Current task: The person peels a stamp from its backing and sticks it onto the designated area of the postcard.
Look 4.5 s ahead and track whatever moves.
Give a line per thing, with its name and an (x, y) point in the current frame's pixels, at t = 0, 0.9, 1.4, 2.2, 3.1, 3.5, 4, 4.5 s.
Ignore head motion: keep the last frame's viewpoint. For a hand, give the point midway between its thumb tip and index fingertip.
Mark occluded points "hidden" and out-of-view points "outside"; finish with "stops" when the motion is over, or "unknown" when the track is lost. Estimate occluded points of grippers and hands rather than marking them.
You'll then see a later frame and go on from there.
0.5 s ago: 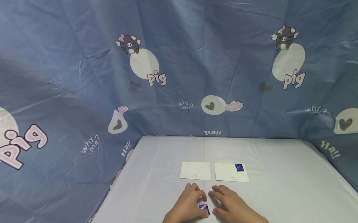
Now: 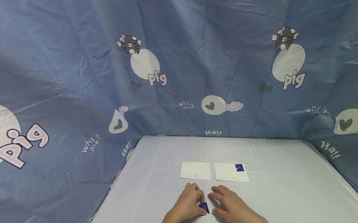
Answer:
blue stamp: (205, 208) (207, 205) (208, 201) (213, 188) stops
left hand: (202, 210) (202, 202) (205, 198) (207, 187) stops
right hand: (205, 204) (207, 201) (206, 200) (213, 189) (212, 188) (211, 189) stops

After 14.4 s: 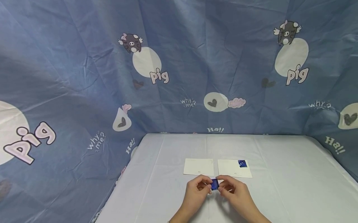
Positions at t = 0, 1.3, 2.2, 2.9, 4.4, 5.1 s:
blue stamp: (215, 184) (211, 172) (209, 156) (207, 150) (208, 159) (208, 161)
left hand: (208, 184) (205, 171) (203, 154) (198, 148) (187, 162) (188, 167)
right hand: (213, 184) (209, 172) (207, 155) (205, 149) (207, 158) (205, 161)

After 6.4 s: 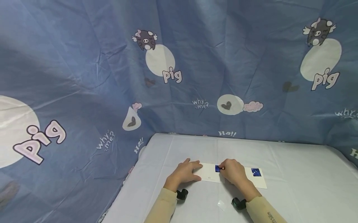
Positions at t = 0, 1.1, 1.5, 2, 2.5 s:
right hand: (217, 169) (215, 169) (210, 176) (208, 177) (212, 171)

